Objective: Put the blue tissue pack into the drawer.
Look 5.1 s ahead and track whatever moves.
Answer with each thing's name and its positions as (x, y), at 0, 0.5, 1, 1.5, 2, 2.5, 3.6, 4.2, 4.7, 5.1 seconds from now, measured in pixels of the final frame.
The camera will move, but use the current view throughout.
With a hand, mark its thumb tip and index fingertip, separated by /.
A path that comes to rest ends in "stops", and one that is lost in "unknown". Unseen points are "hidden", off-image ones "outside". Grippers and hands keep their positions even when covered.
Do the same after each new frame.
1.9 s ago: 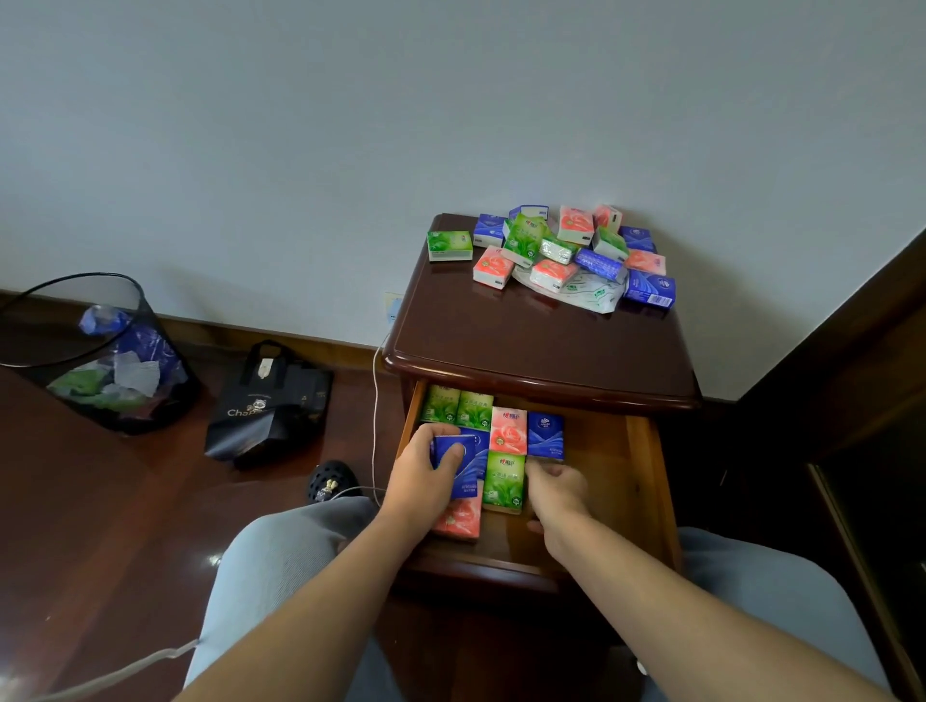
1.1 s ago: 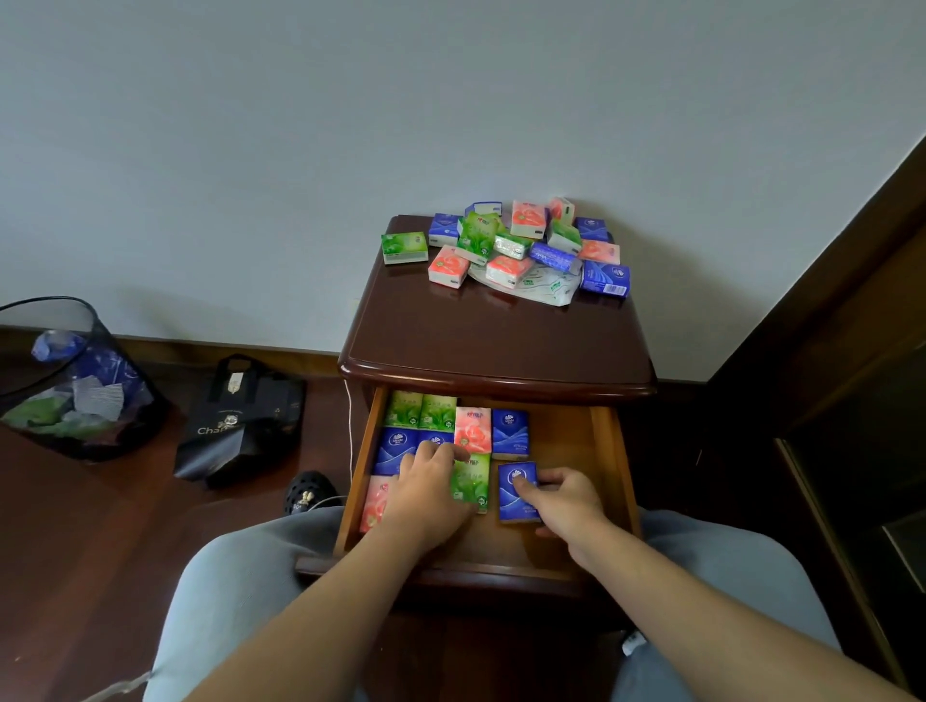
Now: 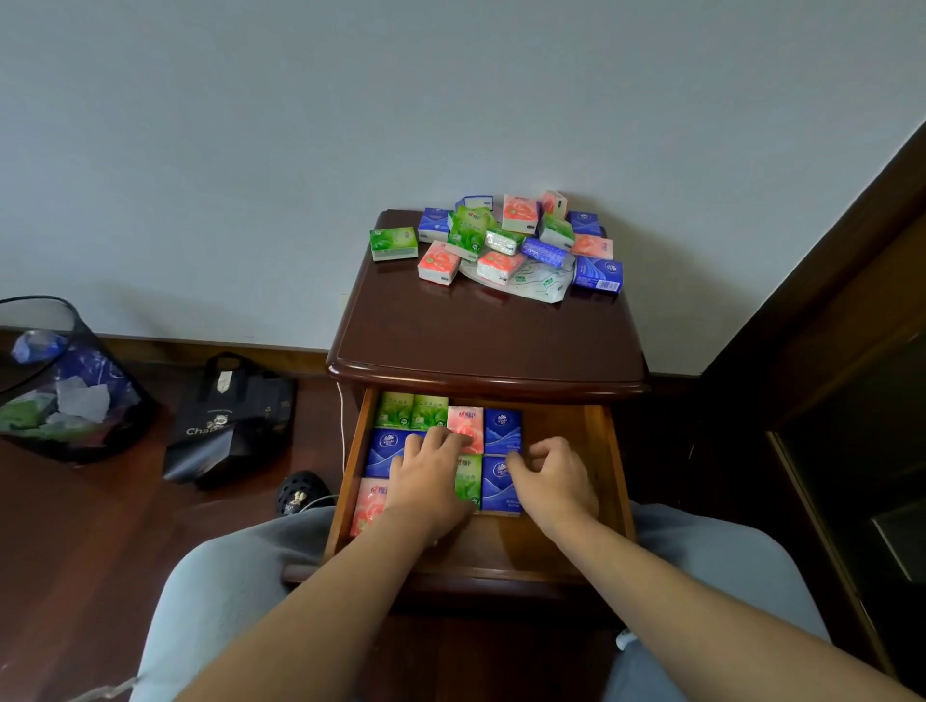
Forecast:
blue tissue pack: (598, 274) (598, 274) (598, 274) (595, 282) (600, 298) (540, 412) (461, 532) stops
blue tissue pack: (546, 253) (546, 253) (546, 253) (563, 259) (529, 258) (442, 420) (408, 471) (409, 474) (426, 475) (477, 487)
left hand: (477, 496)/(471, 435) (490, 350)/(491, 338) (518, 321)/(515, 287) (536, 269)/(552, 243) (526, 269)/(514, 247) (438, 406)/(430, 395) (410, 475)/(396, 434) (411, 478)/(400, 438) (435, 489)/(422, 435) (465, 479)/(433, 417)
right hand: (507, 449)/(529, 453) (553, 340)/(570, 322) (583, 292)/(603, 260) (576, 292)/(608, 283) (588, 306)/(626, 290) (531, 397)/(555, 383) (454, 517)/(465, 505) (449, 528)/(479, 514) (464, 453)/(472, 468) (477, 481)/(485, 464)

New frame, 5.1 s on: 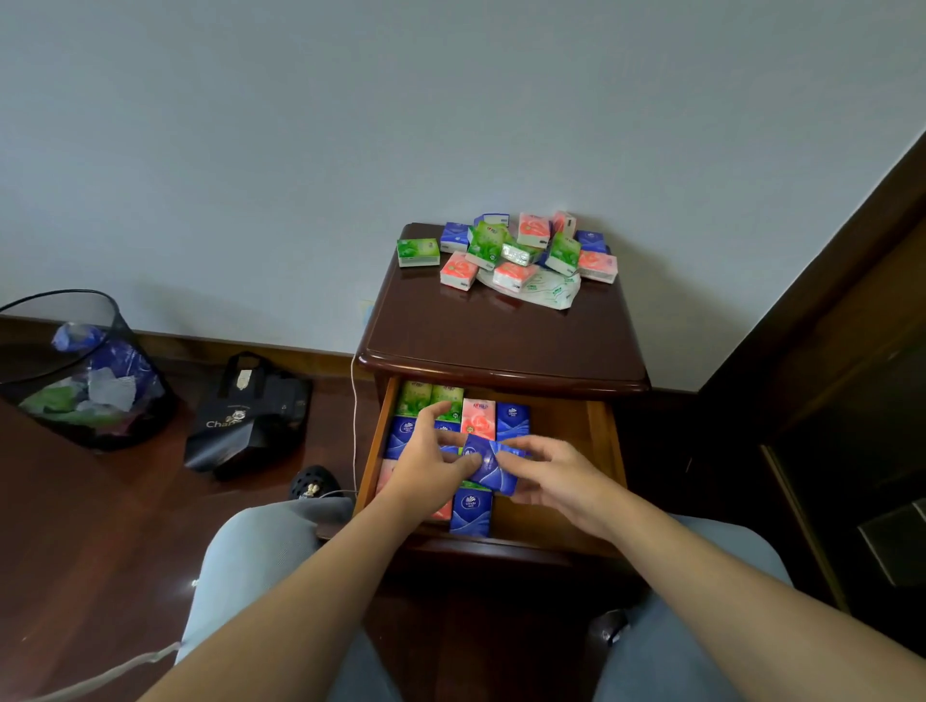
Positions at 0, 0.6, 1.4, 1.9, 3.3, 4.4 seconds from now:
blue tissue pack: (513, 465) (513, 465) (513, 465) (513, 465) (511, 457) (509, 414)
green tissue pack: (476, 463) (476, 463) (476, 463) (476, 463) (477, 453) (477, 411)
blue tissue pack: (472, 512) (472, 512) (472, 512) (472, 512) (476, 507) (481, 454)
blue tissue pack: (491, 465) (518, 515) (527, 519) (529, 514) (511, 510) (512, 455)
left hand: (481, 456)/(453, 402) (481, 490)/(492, 452) (482, 520)/(484, 482) (474, 526)/(485, 485) (472, 526)/(479, 463) (476, 470)/(487, 417)
right hand: (492, 458)/(497, 446) (519, 504)/(524, 502) (523, 519)/(537, 514) (528, 527)/(538, 523) (494, 526)/(515, 430) (506, 480)/(517, 408)

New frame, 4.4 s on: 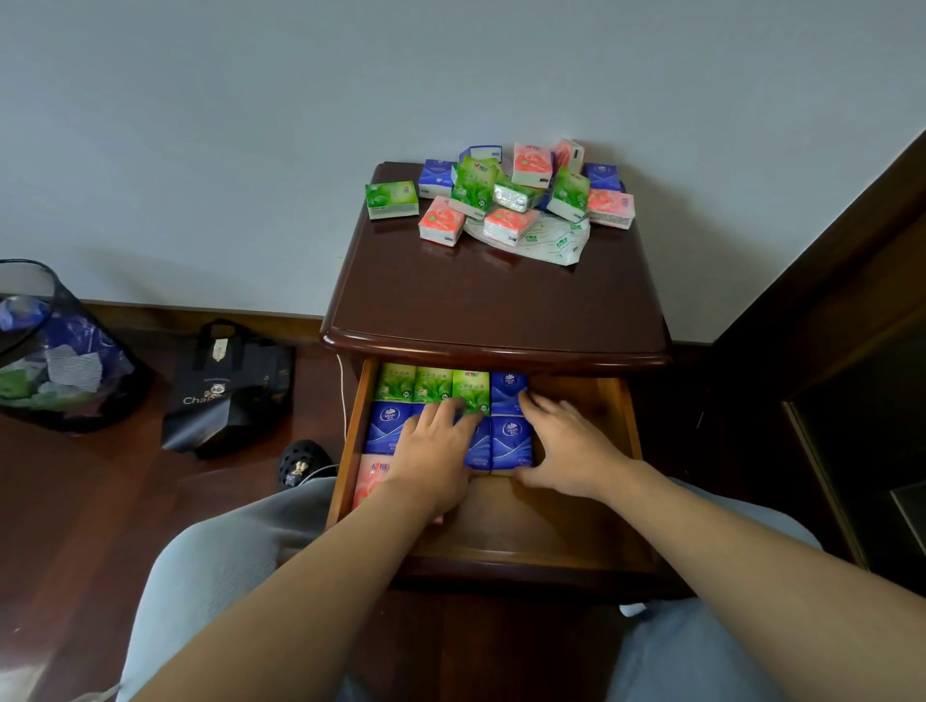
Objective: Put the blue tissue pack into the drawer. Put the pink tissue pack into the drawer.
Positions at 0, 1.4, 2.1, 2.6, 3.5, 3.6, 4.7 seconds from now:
pink tissue pack: (441, 221) (441, 221) (443, 242) (441, 312) (392, 447) (391, 445) (517, 490)
pink tissue pack: (509, 224) (509, 224) (510, 241) (522, 279) (473, 495) stops
left hand: (470, 461)/(481, 399) (452, 266)/(419, 227) (454, 271)/(433, 247) (463, 336)/(437, 285) (415, 469)/(386, 429) (407, 456)/(384, 427) (464, 511)/(460, 467)
right hand: (505, 471)/(516, 386) (504, 257)/(542, 216) (493, 259)/(532, 252) (501, 299)/(520, 262) (459, 505)/(483, 485) (459, 498)/(485, 480) (507, 486)/(532, 481)

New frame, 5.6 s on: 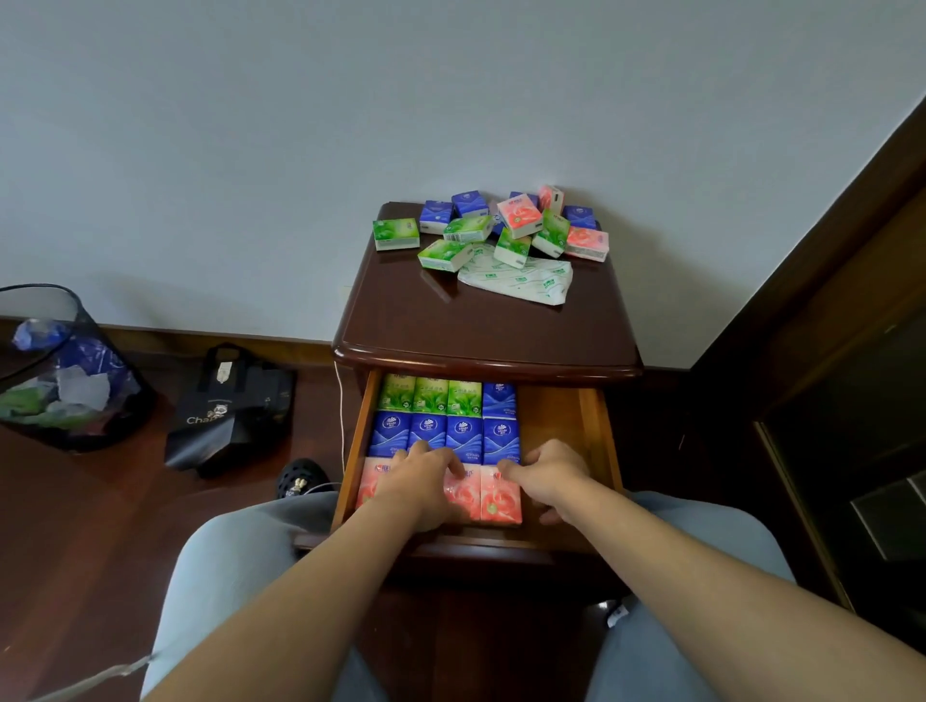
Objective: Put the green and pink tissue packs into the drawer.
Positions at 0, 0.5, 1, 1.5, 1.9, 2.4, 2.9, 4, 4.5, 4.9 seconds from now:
pink tissue pack: (519, 216) (519, 216) (514, 211) (516, 221) (534, 375) (542, 420) stops
green tissue pack: (446, 255) (446, 255) (447, 260) (446, 276) (455, 382) (473, 431) (490, 423) (572, 426) stops
left hand: (469, 511)/(464, 470) (475, 318)/(470, 308) (468, 274)/(442, 233) (464, 280)/(435, 244) (477, 407)/(451, 345) (492, 448)/(471, 395) (513, 446)/(486, 385) (540, 448)/(551, 416) (531, 453)/(551, 420) (530, 460)/(552, 420)
right hand: (496, 462)/(523, 465) (535, 300)/(539, 302) (505, 222)/(531, 197) (512, 239)/(528, 211) (526, 389)/(536, 341) (532, 430)/(545, 417) (528, 433)/(528, 403) (579, 450)/(577, 407) (576, 436)/(572, 400) (575, 456)/(567, 412)

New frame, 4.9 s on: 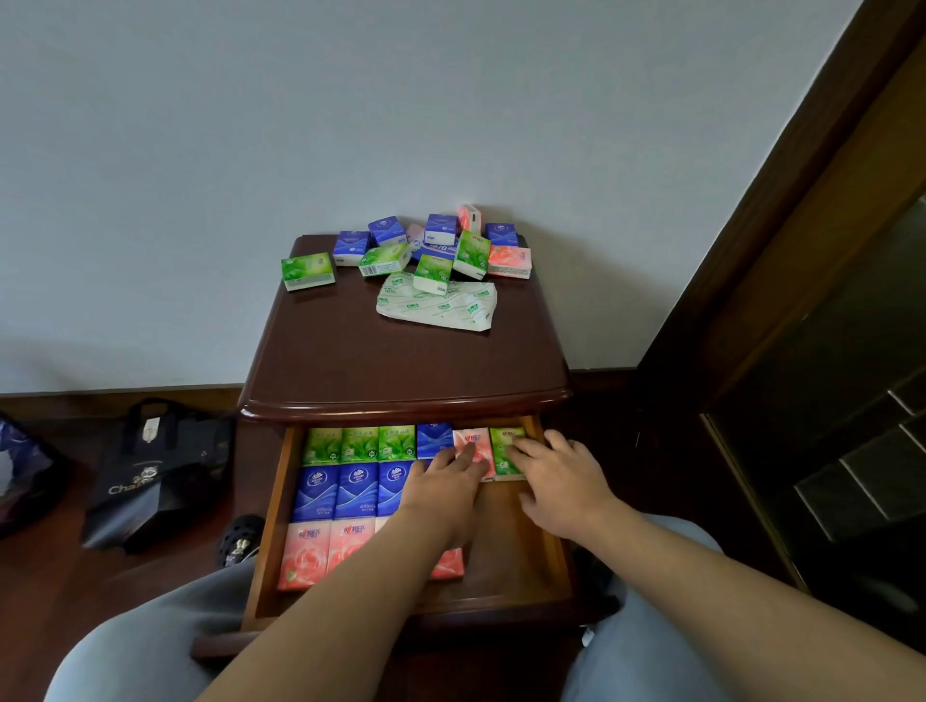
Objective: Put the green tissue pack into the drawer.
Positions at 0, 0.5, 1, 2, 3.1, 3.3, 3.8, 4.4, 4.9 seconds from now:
green tissue pack: (472, 255) (472, 255) (464, 248) (478, 370) (477, 514) stops
green tissue pack: (431, 274) (431, 274) (431, 274) (409, 361) (422, 484) (428, 484) (465, 503) (518, 497) (515, 511)
left hand: (469, 501)/(490, 452) (457, 385)/(450, 390) (424, 304)/(407, 283) (415, 391)/(394, 347) (440, 520)/(400, 470) (446, 523)/(406, 471) (477, 550)/(447, 483) (434, 540)/(450, 492) (447, 539)/(449, 510)
right hand: (515, 489)/(504, 442) (504, 359)/(509, 364) (464, 276)/(474, 232) (457, 402)/(474, 328) (469, 544)/(471, 495) (474, 492)/(482, 465) (467, 480)/(469, 477) (522, 531)/(508, 466) (516, 550)/(505, 489)

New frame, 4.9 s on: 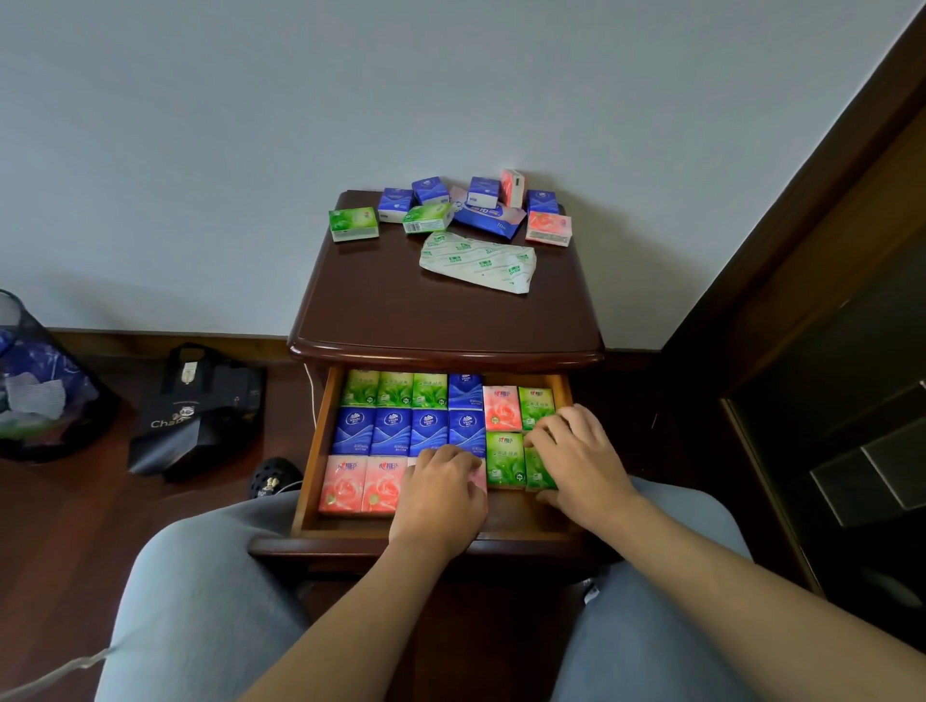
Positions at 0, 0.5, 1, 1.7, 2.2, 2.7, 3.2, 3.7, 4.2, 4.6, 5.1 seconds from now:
pink tissue pack: (502, 408) (500, 394) (500, 389) hidden hidden hidden hidden hidden hidden hidden hidden
green tissue pack: (505, 459) (500, 445) (501, 426) (499, 393) stops
green tissue pack: (538, 463) (539, 444) (539, 425) (534, 389) stops
green tissue pack: (353, 223) (353, 223) (353, 223) (353, 223) (353, 223) (353, 223) (353, 223) (370, 254) (437, 392) (445, 464) (446, 454)
green tissue pack: (428, 216) (428, 216) (428, 216) (428, 216) (428, 216) (428, 216) (423, 224) (436, 243) (515, 408) (523, 447) (503, 443)
left hand: (475, 479)/(477, 455) (471, 482)/(473, 454) (467, 484)/(470, 454) (470, 489)/(481, 452) (441, 403)/(440, 383) (391, 296)/(359, 261) (374, 231)/(337, 194) (377, 266)/(357, 240) (453, 402)/(429, 366) (462, 458)/(418, 429) (462, 451)/(419, 426)
right hand: (538, 497)/(531, 441) (516, 471)/(494, 403) (501, 455)/(506, 448) (513, 412)/(511, 405) (492, 388)/(489, 395) (443, 257)/(448, 229) (420, 233)/(433, 203) (428, 248)/(437, 235) (510, 424)/(519, 386) (532, 452)/(509, 428) (511, 461)/(496, 434)

